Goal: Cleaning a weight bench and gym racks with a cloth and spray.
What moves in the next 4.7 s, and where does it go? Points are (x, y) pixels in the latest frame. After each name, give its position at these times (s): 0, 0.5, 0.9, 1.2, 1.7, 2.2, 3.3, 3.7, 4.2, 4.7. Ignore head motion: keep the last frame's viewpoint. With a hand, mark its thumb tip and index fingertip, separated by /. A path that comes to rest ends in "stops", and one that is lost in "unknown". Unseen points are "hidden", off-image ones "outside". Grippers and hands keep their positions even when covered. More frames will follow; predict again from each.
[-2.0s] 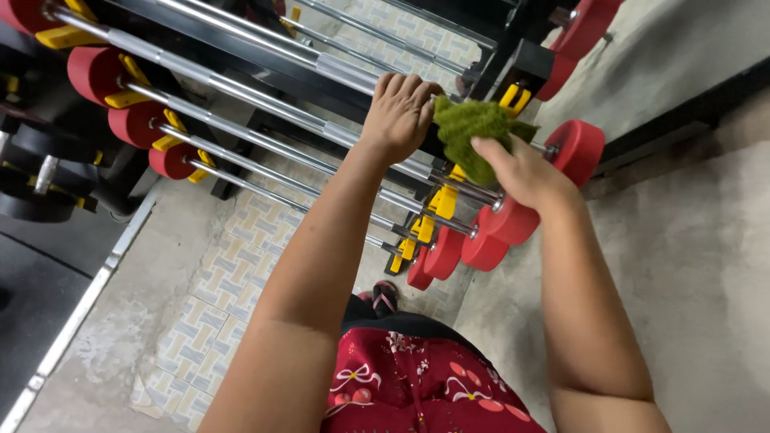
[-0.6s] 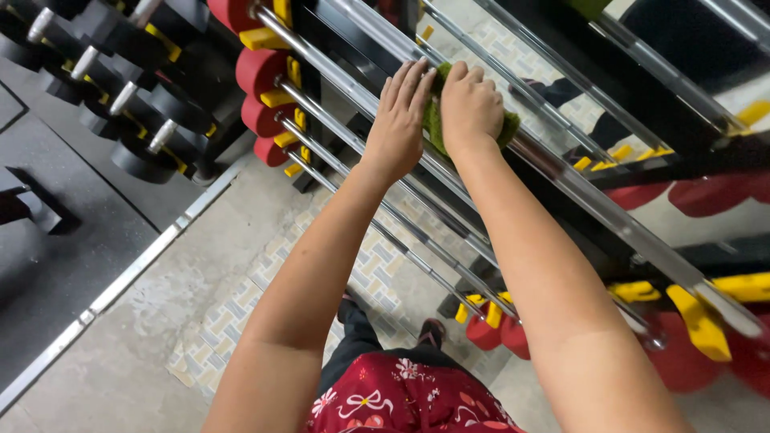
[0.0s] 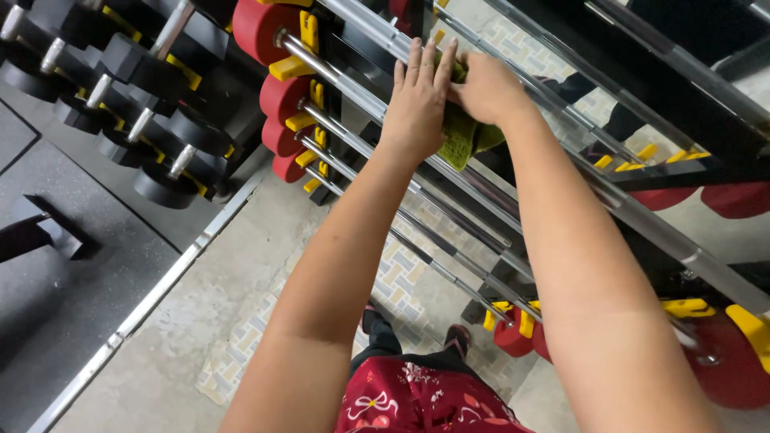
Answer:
green cleaning cloth: (463, 130) (492, 149) (462, 124) (390, 61) (318, 29) (324, 39) outside outside outside outside
left hand: (433, 123)/(451, 36) (424, 102)/(445, 36) (416, 100)/(427, 36) (324, 57)/(336, 2) outside outside outside outside outside outside
right hand: (440, 85)/(453, 67) (502, 148)/(519, 104) (443, 78)/(457, 64) (374, 28)/(385, 19) outside (330, 8)/outside outside outside outside outside

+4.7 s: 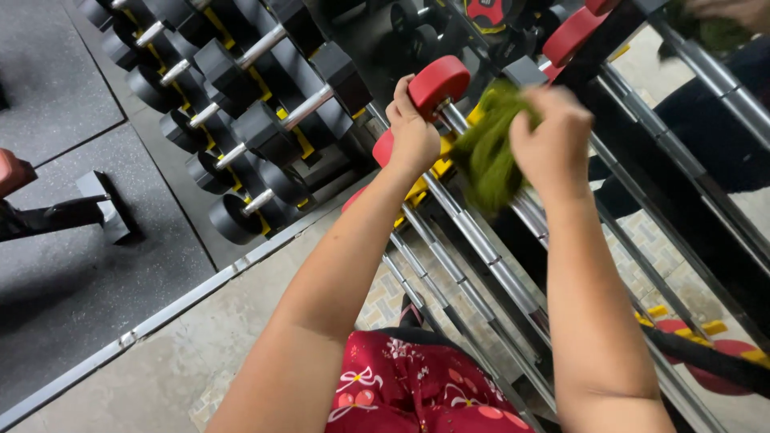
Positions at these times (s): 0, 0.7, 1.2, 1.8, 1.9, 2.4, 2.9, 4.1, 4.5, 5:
green cleaning cloth: (493, 147) (475, 127) (457, 162) (335, 136) (337, 134) (440, 72) (415, 94) (474, 172) (490, 168) (455, 233)
left hand: (420, 125)/(410, 75) (422, 124)/(409, 75) (403, 148)/(384, 119) (308, 142)/(338, 126) (304, 135)/(329, 121) (444, 104)/(442, 62) (387, 98)/(399, 85) (457, 196)/(461, 152) (458, 159)/(475, 112) (461, 143)/(469, 105)
right hand: (523, 112)/(522, 93) (469, 71)/(489, 71) (454, 172)/(456, 157) (356, 198)/(350, 185) (413, 160)/(412, 146) (473, 167)/(492, 165) (477, 169)/(494, 165) (481, 172)/(484, 155) (495, 177)/(513, 159) (488, 244)/(486, 222)

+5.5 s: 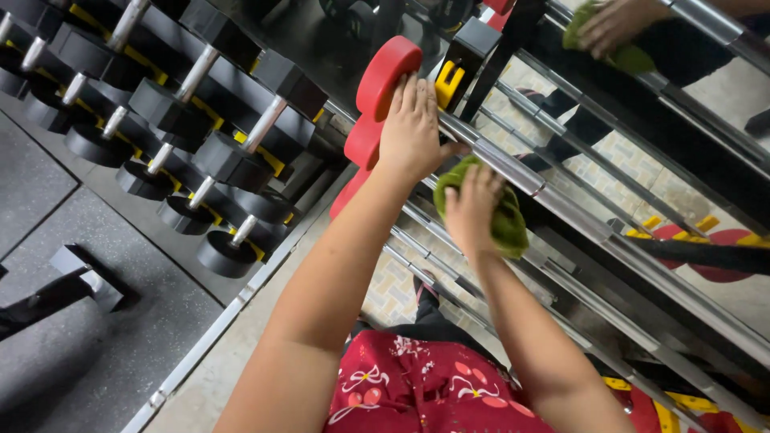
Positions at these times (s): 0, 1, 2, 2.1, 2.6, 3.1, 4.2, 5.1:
green cleaning cloth: (487, 207) (493, 207) (571, 272) (574, 256) (632, 282) (756, 369) (679, 346) (695, 359)
left hand: (469, 151)/(425, 78) (467, 145)/(425, 77) (492, 257)/(518, 241) (499, 266)/(520, 242) (547, 313)/(571, 277) (559, 317)/(585, 278) (565, 311)/(590, 283) (562, 324)/(601, 291)
right hand: (450, 188)/(477, 161) (444, 176)/(476, 151) (586, 290)/(602, 279) (564, 266)/(586, 250) (602, 291)/(631, 269) (734, 352)/outside (652, 368)/(643, 339) (661, 384)/(679, 352)

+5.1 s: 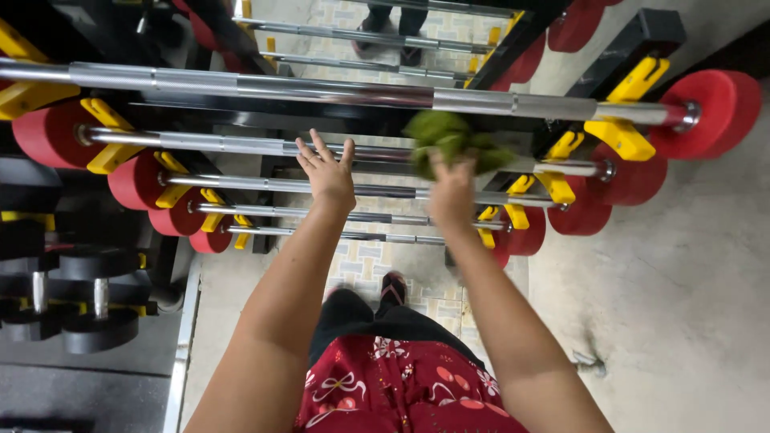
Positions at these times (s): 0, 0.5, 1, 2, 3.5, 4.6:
green cleaning cloth: (451, 144) (450, 193) (588, 191) (568, 168) (635, 163) (629, 259)
left hand: (341, 188)/(349, 138) (344, 187)/(355, 139) (454, 198)/(459, 151) (486, 183)/(493, 152) (534, 176)/(525, 160) (537, 177)/(533, 158)
right hand: (445, 184)/(437, 147) (466, 214)/(476, 194) (590, 201)/(615, 185) (568, 172)/(566, 166) (617, 183)/(649, 154) (630, 252)/(658, 235)

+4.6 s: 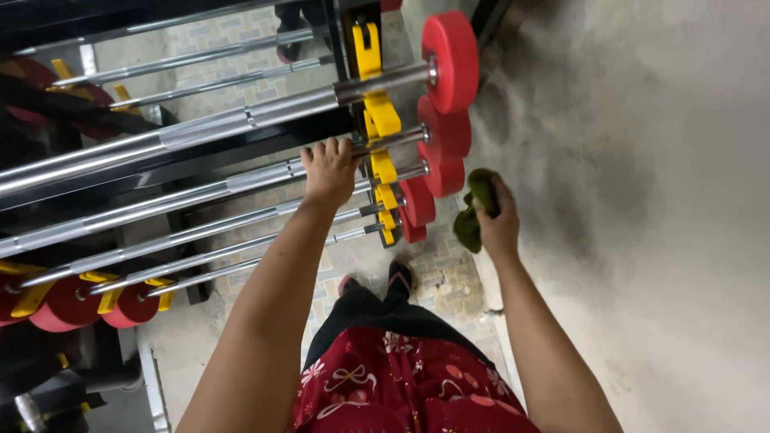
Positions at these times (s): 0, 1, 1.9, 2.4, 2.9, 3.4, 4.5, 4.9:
green cleaning cloth: (476, 210) (484, 118) (452, 151) (455, 120) (451, 103) (473, 169) (449, 174) (455, 167)
left hand: (358, 162)/(347, 145) (406, 157)/(381, 127) (411, 149)/(409, 122) (411, 148)/(408, 123) (410, 153)/(405, 127) (411, 157)/(409, 126) stops
right hand: (476, 203)/(494, 179) (498, 115)/(512, 97) (459, 127)/(435, 132) (447, 76)/(434, 81) (451, 117)/(439, 101) (470, 191)/(451, 173) (455, 108)/(433, 110) (465, 128)/(450, 131)

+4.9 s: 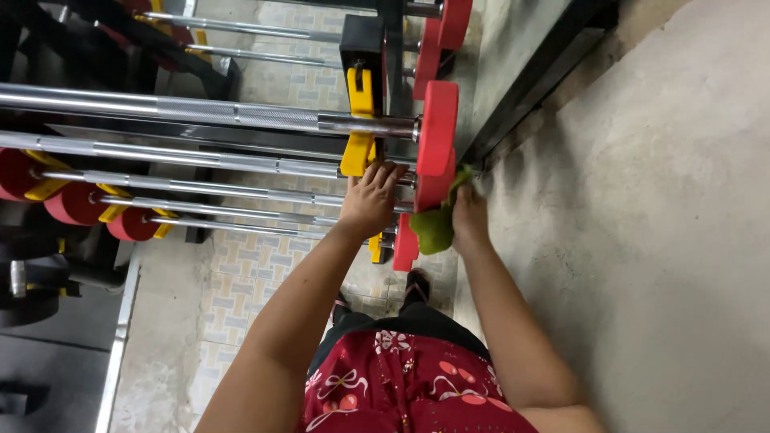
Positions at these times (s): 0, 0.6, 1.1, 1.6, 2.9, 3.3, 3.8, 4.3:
green cleaning cloth: (438, 220) (432, 215) (365, 191) (339, 171) (208, 155) (160, 144) (93, 136) (40, 130)
left hand: (392, 198)/(403, 165) (393, 208)/(401, 167) (345, 197)/(355, 177) (293, 234)/(299, 220) (162, 254)/(164, 239) (124, 253)/(122, 236) (79, 219)/(81, 205) (53, 233)/(53, 221)
right hand: (461, 187)/(448, 184) (432, 238)/(414, 213) (365, 203)/(378, 173) (320, 197)/(295, 174) (190, 161)/(138, 136) (129, 150)/(78, 132) (53, 146)/outside outside

